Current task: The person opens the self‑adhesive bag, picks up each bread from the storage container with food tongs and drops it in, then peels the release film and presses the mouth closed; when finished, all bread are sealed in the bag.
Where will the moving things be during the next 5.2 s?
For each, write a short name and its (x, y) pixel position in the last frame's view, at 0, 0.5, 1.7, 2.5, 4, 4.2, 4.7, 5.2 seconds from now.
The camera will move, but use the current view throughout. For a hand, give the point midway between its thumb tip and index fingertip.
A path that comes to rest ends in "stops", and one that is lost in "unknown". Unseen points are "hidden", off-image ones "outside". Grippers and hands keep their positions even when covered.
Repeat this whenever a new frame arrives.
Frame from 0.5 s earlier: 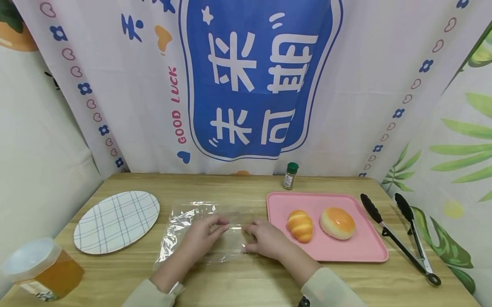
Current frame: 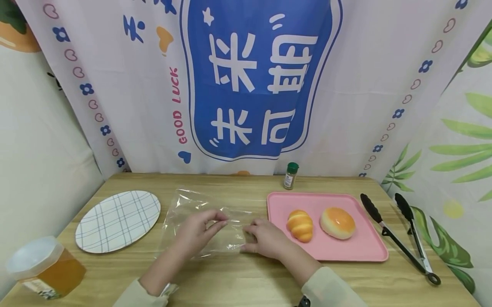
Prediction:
clear self-adhesive plastic bag: (206, 225) (217, 231) (221, 236) (220, 237) (220, 238) (219, 238) (219, 240) (217, 243)
black and steel food tongs: (403, 238) (403, 238) (399, 233) (399, 231) (371, 238) (351, 233) (312, 238) (288, 240)
round golden bun: (337, 223) (337, 223) (337, 223) (337, 223) (327, 209) (305, 211) (263, 234) (243, 244)
left hand: (221, 222) (217, 222) (219, 225) (219, 226) (220, 226) (220, 227) (223, 229) (227, 232)
right hand: (235, 238) (243, 230) (396, 229) (394, 230) (367, 242) (349, 238) (308, 240) (284, 241)

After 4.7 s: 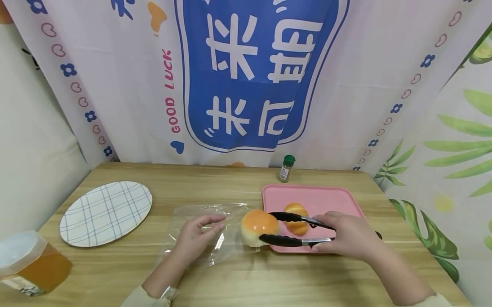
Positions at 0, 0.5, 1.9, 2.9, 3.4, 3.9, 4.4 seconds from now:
black and steel food tongs: (310, 232) (286, 234) (270, 234) (261, 237) (257, 236) (262, 234) (250, 238)
round golden bun: (259, 228) (239, 237) (227, 236) (218, 239) (220, 240) (222, 236) (209, 236)
right hand: (305, 233) (280, 234) (267, 235) (260, 238) (256, 236) (260, 233) (250, 237)

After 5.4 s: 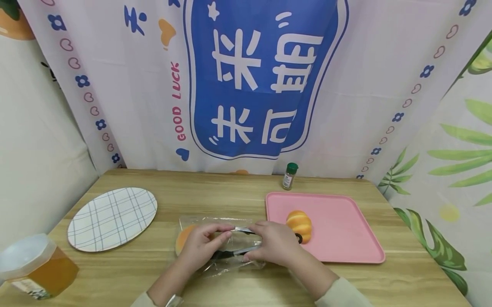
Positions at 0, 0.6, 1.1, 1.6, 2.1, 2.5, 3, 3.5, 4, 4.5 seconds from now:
black and steel food tongs: (240, 242) (247, 242) (275, 243) (310, 237) (341, 231) (340, 231) (339, 231) (316, 237) (297, 236) (283, 238)
striped croissant: (299, 226) (299, 226) (299, 226) (299, 226) (299, 226) (299, 225) (297, 224) (272, 236) (256, 241) (243, 243)
right hand: (239, 242) (246, 241) (274, 244) (308, 238) (338, 233) (338, 234) (336, 235) (315, 238) (297, 236) (283, 239)

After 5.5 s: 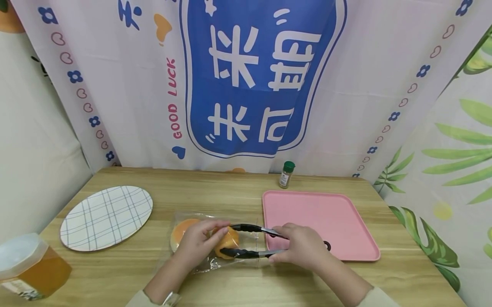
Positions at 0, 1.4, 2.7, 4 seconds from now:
black and steel food tongs: (264, 241) (287, 241) (393, 228) (389, 230)
right hand: (264, 244) (286, 242) (389, 226) (388, 226)

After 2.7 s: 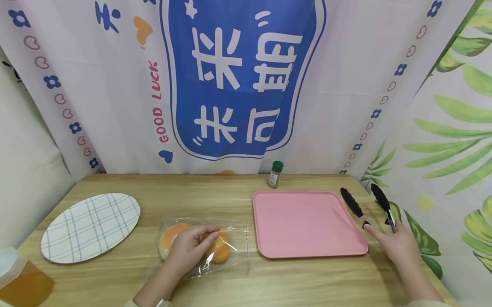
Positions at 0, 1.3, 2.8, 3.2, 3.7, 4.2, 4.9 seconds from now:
round golden bun: (175, 240) (175, 240) (169, 249) (169, 250) (169, 253) (185, 254) (181, 257)
striped croissant: (220, 247) (220, 247) (217, 242) (218, 242) (214, 241) (214, 241) (213, 233)
left hand: (213, 232) (213, 232) (210, 225) (210, 226) (200, 215) (209, 212) (202, 205)
right hand: (375, 220) (374, 220) (228, 256) (224, 251) (229, 253) (229, 255) (234, 243)

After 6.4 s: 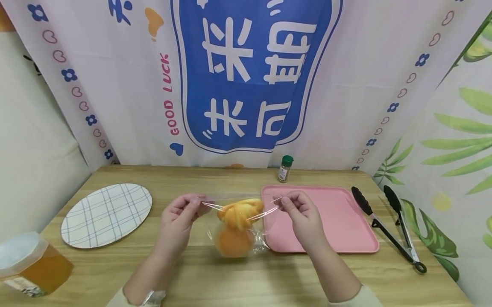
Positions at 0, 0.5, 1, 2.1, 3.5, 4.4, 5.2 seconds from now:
clear self-adhesive plastic bag: (238, 223) (233, 228) (233, 231) (237, 231) (234, 240) (233, 237) (230, 227)
round golden bun: (234, 240) (228, 252) (228, 252) (229, 254) (232, 256) (230, 254) (228, 255)
striped croissant: (240, 213) (236, 224) (237, 225) (242, 227) (240, 215) (239, 220) (230, 217)
thin clear release film strip: hidden hidden hidden hidden hidden (225, 203) (240, 194)
left hand: (197, 198) (194, 204) (192, 205) (201, 198) (222, 207) (216, 208) (200, 195)
right hand: (275, 200) (270, 208) (270, 201) (278, 196) (218, 206) (219, 207) (246, 199)

